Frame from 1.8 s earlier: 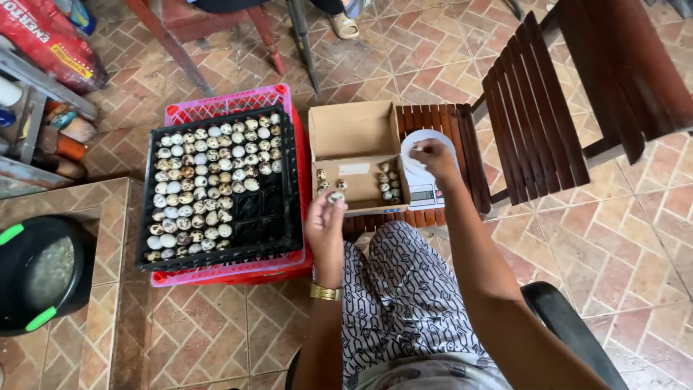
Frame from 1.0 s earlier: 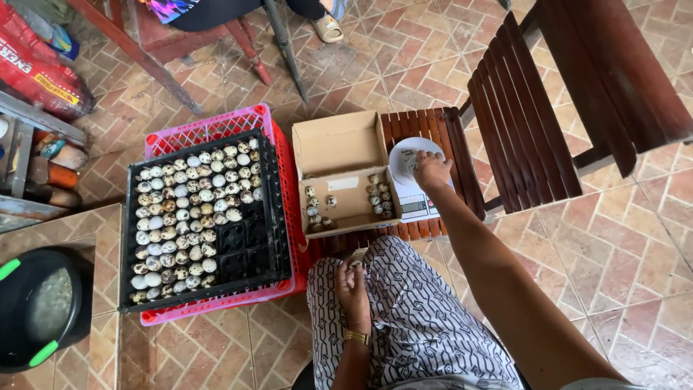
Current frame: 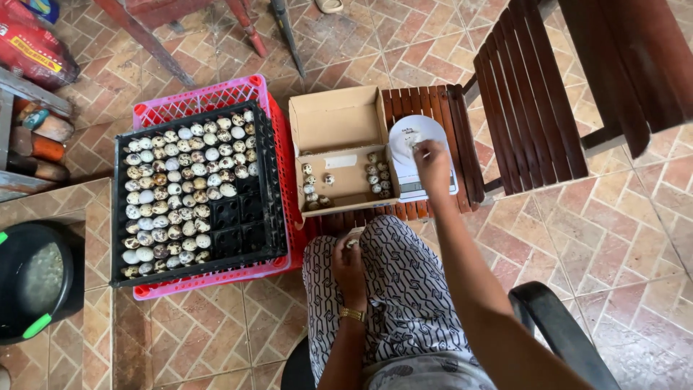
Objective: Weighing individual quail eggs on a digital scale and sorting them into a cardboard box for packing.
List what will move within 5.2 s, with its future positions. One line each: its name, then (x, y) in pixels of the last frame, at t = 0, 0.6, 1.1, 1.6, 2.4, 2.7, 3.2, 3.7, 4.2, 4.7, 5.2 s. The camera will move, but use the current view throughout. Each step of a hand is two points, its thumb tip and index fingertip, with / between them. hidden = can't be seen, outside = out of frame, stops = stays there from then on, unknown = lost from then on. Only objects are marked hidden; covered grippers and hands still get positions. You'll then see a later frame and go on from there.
speckled quail egg: (414, 144) (414, 144) (414, 144) (414, 144) (414, 144) (414, 144) (421, 143) (417, 141) (326, 178) (319, 174) (323, 180)
right hand: (417, 150)/(416, 146) (364, 235)/(364, 221) (360, 234)/(361, 220) (361, 233)/(361, 220) (425, 143)/(428, 140) (427, 146)/(430, 140) (425, 146)/(429, 140) (423, 142)/(429, 139) (325, 182)/(332, 176) (317, 179)/(327, 173) (315, 186)/(325, 179)

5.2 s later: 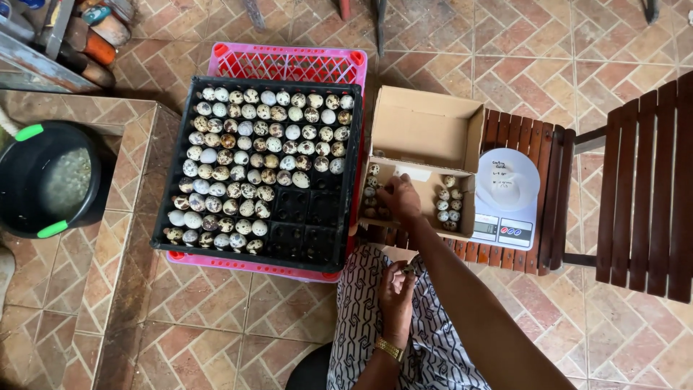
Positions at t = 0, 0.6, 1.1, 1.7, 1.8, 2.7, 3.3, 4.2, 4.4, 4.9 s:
speckled quail egg: (409, 272) (407, 269) (404, 269) (420, 283) (422, 285) (501, 182) (503, 188) stops
left hand: (414, 275)/(408, 264) (411, 275)/(407, 263) (408, 273)/(403, 261) (430, 296)/(425, 276) (431, 297)/(426, 279) (424, 281)/(419, 266) (420, 280)/(416, 268) (419, 297)/(419, 288) stops
right hand: (376, 193)/(387, 188) (388, 191)/(387, 191) (420, 248)/(419, 244) (421, 289)/(423, 277) (421, 292)/(424, 278) (500, 187)/(521, 183) (506, 178)/(526, 177) (395, 287)/(394, 282) stops

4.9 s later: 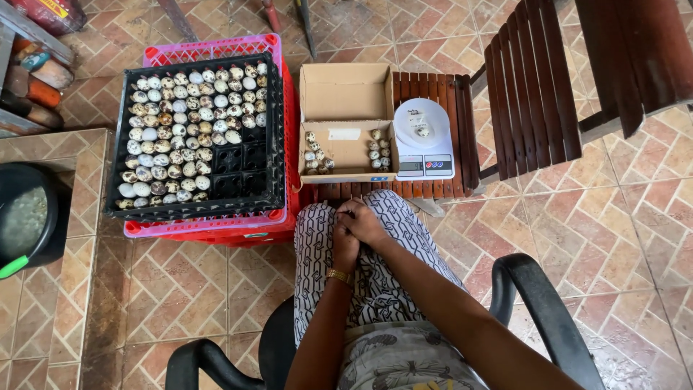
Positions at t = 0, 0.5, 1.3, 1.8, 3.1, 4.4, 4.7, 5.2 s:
speckled quail egg: (422, 131) (422, 131) (422, 131) (422, 131) (384, 120) (379, 140) (376, 138) (375, 131)
left hand: (363, 221)/(362, 215) (364, 221)/(363, 215) (365, 217)/(363, 210) (359, 212)/(358, 205) (361, 209)/(360, 202) (367, 208)/(366, 201) (333, 193)/(333, 182) (193, 157)/(195, 152)
right hand: (339, 217)/(337, 214) (339, 216)/(338, 213) (344, 211)/(341, 208) (434, 118)/(435, 118) (381, 124)/(386, 119) (369, 126)/(378, 127) (362, 128)/(365, 126) (266, 150)/(262, 142)

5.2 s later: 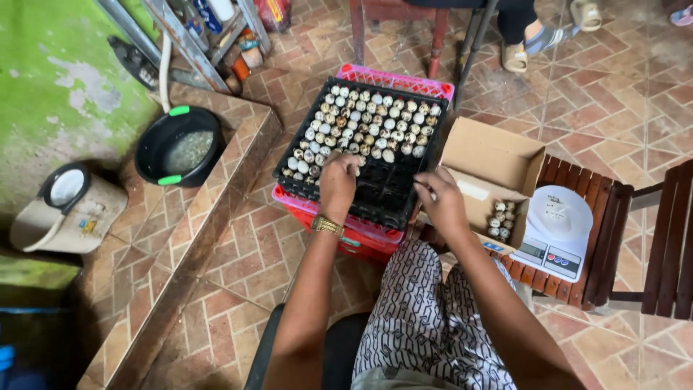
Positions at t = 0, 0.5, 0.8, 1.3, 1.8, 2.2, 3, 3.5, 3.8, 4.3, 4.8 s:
cream quail egg with dark spots: (389, 156) (391, 142) (389, 142) (387, 143) (490, 159) (601, 219) (567, 217) (567, 217) (579, 222) stops
left hand: (354, 166)/(359, 163) (379, 147)/(385, 138) (379, 147)/(380, 145) (380, 151)/(382, 150) (381, 160)/(382, 148) (383, 156)/(384, 144) (384, 158)/(386, 146) (385, 159)/(387, 147) (385, 152)/(388, 140) stops
right hand: (414, 185)/(414, 178) (389, 155)/(388, 144) (387, 161)/(388, 146) (388, 147)/(385, 140) (482, 163)/(494, 151) (594, 216)/(606, 217) (564, 221)/(570, 219) (567, 217)/(573, 215) (533, 233)/(530, 232) (438, 259)/(443, 249) (434, 261)/(437, 252)

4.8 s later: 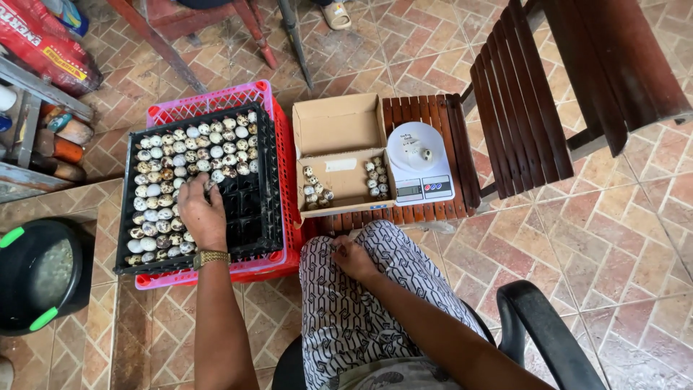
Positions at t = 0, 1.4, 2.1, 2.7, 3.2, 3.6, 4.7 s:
cream quail egg with dark spots: (426, 154) (426, 154) (426, 154) (426, 154) (425, 155) (425, 157) (311, 150)
right hand: (333, 254)/(333, 244) (332, 255)/(333, 244) (337, 253)/(334, 243) (462, 142)/(461, 143) (429, 154)/(439, 151) (428, 155)/(437, 150) (309, 150)/(317, 147)

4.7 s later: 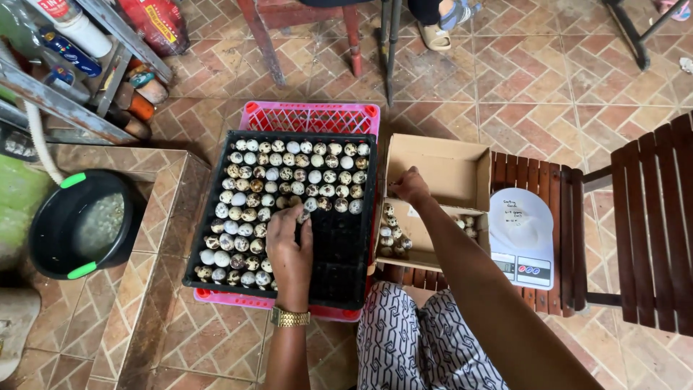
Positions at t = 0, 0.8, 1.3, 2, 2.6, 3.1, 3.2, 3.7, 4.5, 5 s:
pale speckled quail egg: (303, 216) (303, 217) (303, 219) (459, 298) (535, 243) (516, 226) (516, 225) (515, 225) (537, 248) (537, 248)
left hand: (308, 220)/(303, 206) (308, 222)/(303, 207) (307, 223)/(302, 209) (463, 307)/(471, 293) (437, 321)/(444, 303) (345, 365)/(341, 348) (334, 364)/(334, 351) (321, 372)/(321, 358) (313, 302)/(314, 292) (315, 302)/(318, 293)
right hand: (389, 188)/(397, 186) (391, 188)/(395, 183) (419, 196)/(421, 190) (471, 304)/(455, 293) (533, 242)/(538, 240) (516, 226)/(526, 221) (513, 228)/(524, 221) (511, 226)/(521, 223) (436, 318)/(440, 304) (434, 321)/(437, 306)

